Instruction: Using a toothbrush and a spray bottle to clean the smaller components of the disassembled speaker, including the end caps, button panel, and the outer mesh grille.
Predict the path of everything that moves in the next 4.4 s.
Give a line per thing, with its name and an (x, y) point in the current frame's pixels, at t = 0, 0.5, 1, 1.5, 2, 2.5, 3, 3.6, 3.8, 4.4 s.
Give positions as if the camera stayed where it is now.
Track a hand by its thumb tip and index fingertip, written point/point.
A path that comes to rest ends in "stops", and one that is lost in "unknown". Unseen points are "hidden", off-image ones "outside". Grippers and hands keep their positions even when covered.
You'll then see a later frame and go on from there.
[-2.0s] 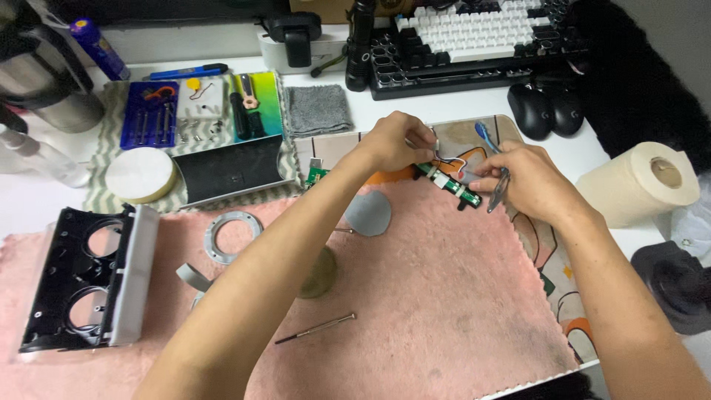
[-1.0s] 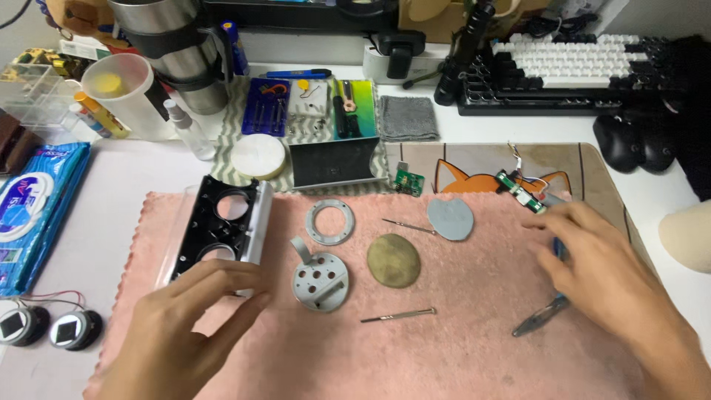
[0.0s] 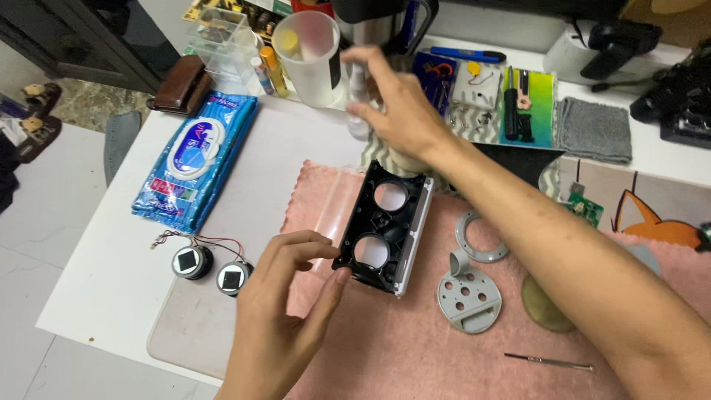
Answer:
small clear spray bottle: (358, 102) outside outside outside (661, 240) (610, 217) (660, 201) (611, 189) (591, 252) (579, 266)
small square green circuit board: (582, 210) (582, 210) (582, 210) (582, 210) (582, 210) (578, 209) (621, 204) stops
left hand: (346, 275)/(339, 261) (436, 361)/(439, 376) (511, 390)/(506, 391) (475, 365)/(477, 369) (468, 355)/(469, 361) (488, 353)/(463, 351) (482, 353)/(460, 349) (473, 354)/(447, 347) (478, 352)/(451, 351) (470, 357)/(444, 360)
right hand: (351, 115)/(343, 64) outside (700, 324)/(704, 284) outside/(710, 258) (659, 238)/(655, 206) (584, 235)/(598, 189) (624, 232)/(644, 173) (593, 214)/(596, 163) (565, 257)/(566, 217) (559, 266)/(562, 234)

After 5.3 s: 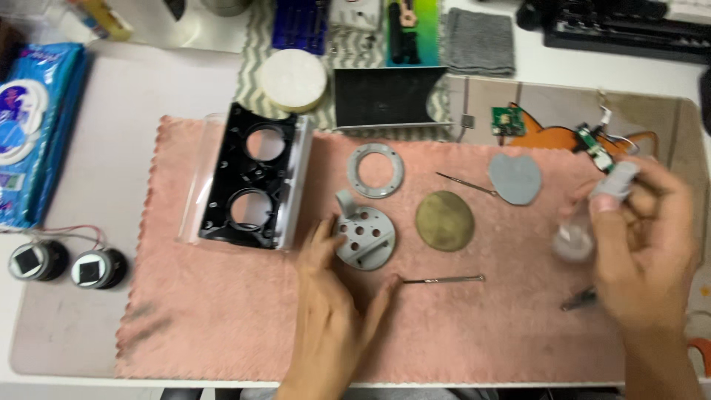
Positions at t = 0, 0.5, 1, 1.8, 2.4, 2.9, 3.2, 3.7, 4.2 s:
blue and grey toothbrush: (589, 296) (589, 296) (531, 327) (443, 373) (420, 381) (430, 378) (434, 355) (401, 357) (398, 359)
small clear spray bottle: (593, 211) (565, 222) stops
grey perforated end cap with strap: (363, 237) (381, 274) (378, 305) (369, 314) stops
left hand: (395, 284)/(343, 243) (402, 323)/(349, 270) (397, 364)/(340, 279) (359, 367)/(365, 304) (357, 380)/(332, 307) stops
right hand: (600, 206)/(623, 171) (662, 279)/(637, 251) (653, 311)/(629, 281) (411, 346)/(412, 337) (402, 352)/(396, 354) (413, 343)/(406, 347) (409, 342)/(400, 341) (379, 339)/(374, 341) (386, 335)/(376, 331)

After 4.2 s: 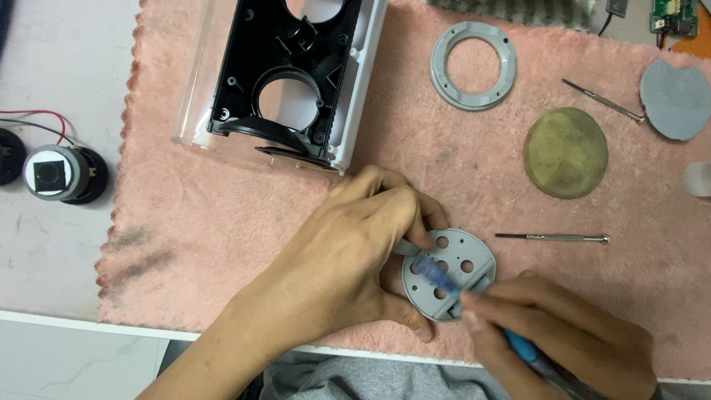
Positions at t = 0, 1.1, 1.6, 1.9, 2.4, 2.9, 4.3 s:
blue and grey toothbrush: (524, 349) (583, 366) (564, 390) (591, 382) (614, 347) (550, 313) (570, 271)
grey perforated end cap with strap: (448, 274) (451, 273) (456, 272) (455, 272) (470, 271) (458, 248) (448, 250)
left hand: (439, 357)/(406, 254) (440, 352)/(415, 252) (446, 348)/(418, 253) (445, 347)/(418, 252) (454, 351)/(425, 254) (450, 318)/(409, 263) (430, 251)/(431, 236)
right hand: (481, 305)/(466, 298) (523, 339)/(509, 329) (503, 344)/(515, 364) (517, 341)/(524, 357) (568, 314)/(538, 303) (476, 299)/(476, 294) (481, 248)/(502, 207)

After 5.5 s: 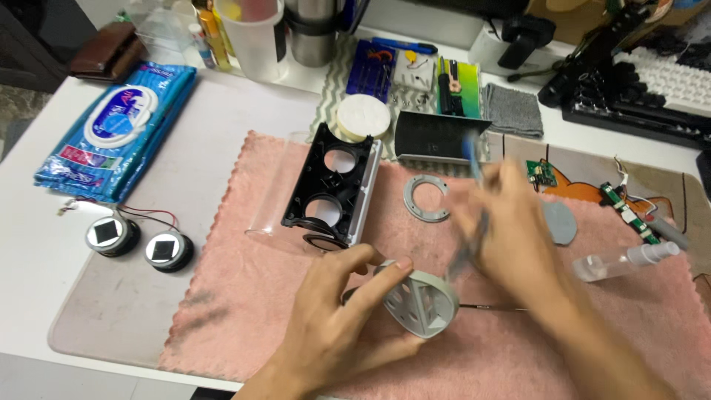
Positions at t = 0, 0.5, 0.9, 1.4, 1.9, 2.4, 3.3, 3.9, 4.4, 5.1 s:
blue and grey toothbrush: (480, 206) (493, 90) (607, 280) (584, 387) (561, 380) (537, 397) outside outside outside outside
grey perforated end cap with strap: (419, 300) (416, 296) (420, 308) (449, 324) (442, 351) (424, 355) (425, 357) (418, 361) (420, 366) (423, 364)
left hand: (425, 329)/(404, 270) (429, 320)/(415, 267) (444, 364)/(408, 271) (467, 375)/(448, 288) outside/(452, 324) outside/(445, 328) outside/(438, 329) outside/(412, 338) outside/(425, 337) outside/(441, 334)
right hand: (447, 213)/(449, 203) (462, 74)/(461, 73) (571, 252)/(554, 215) (529, 365)/(505, 330) (495, 374)/(485, 357) (488, 391)/(471, 380) outside outside (490, 377)/(485, 362) outside/(466, 389)

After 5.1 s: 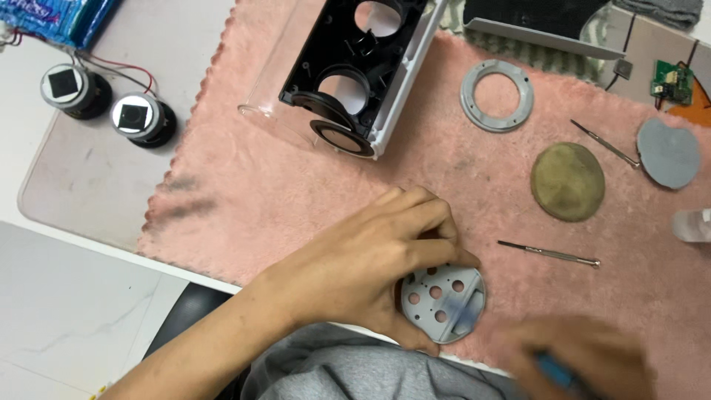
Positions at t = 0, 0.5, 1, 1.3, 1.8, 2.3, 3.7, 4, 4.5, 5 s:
blue and grey toothbrush: (553, 369) (511, 371) (508, 375) outside outside outside outside outside outside outside
grey perforated end cap with strap: (442, 301) (439, 298) (443, 299) (491, 303) (551, 377) outside (573, 310) (571, 320) (574, 357) (551, 351)
left hand: (437, 366)/(473, 272) (437, 368)/(478, 255) (445, 374)/(485, 257) (477, 389)/(503, 237) outside/(591, 326) outside/(637, 331) (548, 355)/(521, 257) outside/(502, 255) outside/(515, 293) outside/(496, 280)
right hand: (497, 347)/(484, 331) (461, 352)/(447, 347) (455, 353)/(440, 333) (652, 353)/(640, 316) outside outside outside/(619, 385) outside/(646, 399) outside (572, 393)/(568, 381)

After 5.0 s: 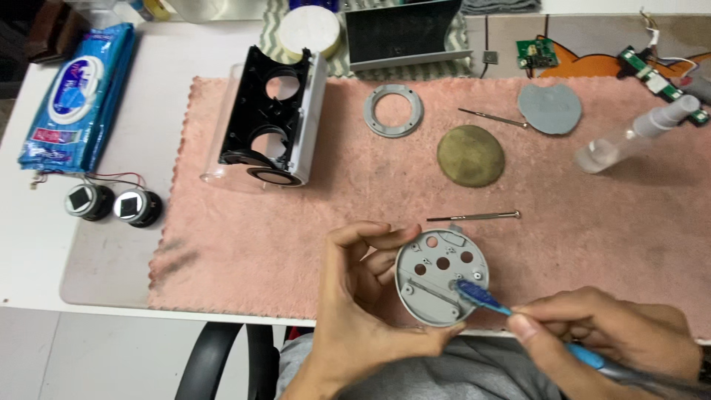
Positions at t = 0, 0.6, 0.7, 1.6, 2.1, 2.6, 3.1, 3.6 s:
blue and grey toothbrush: (587, 357) (562, 343) (567, 348) (558, 339) (580, 321) (561, 330) (637, 312) (605, 310)
grey perforated end cap with strap: (441, 277) (424, 273) (428, 278) (450, 304) (436, 287) (425, 274) (433, 281) (419, 250)
left hand: (457, 344)/(391, 238) (446, 341)/(386, 243) (444, 341)/(384, 246) (456, 372)/(407, 262) (446, 361)/(392, 251) (434, 345)/(383, 243) (441, 348)/(392, 231) (399, 275)/(404, 231)
right hand: (513, 323)/(509, 314) (487, 321)/(488, 332) (494, 325)/(499, 342) (488, 300)/(486, 287) (506, 309)/(495, 291) (496, 309)/(488, 296) (568, 263)/(576, 257) (562, 259)/(533, 240)

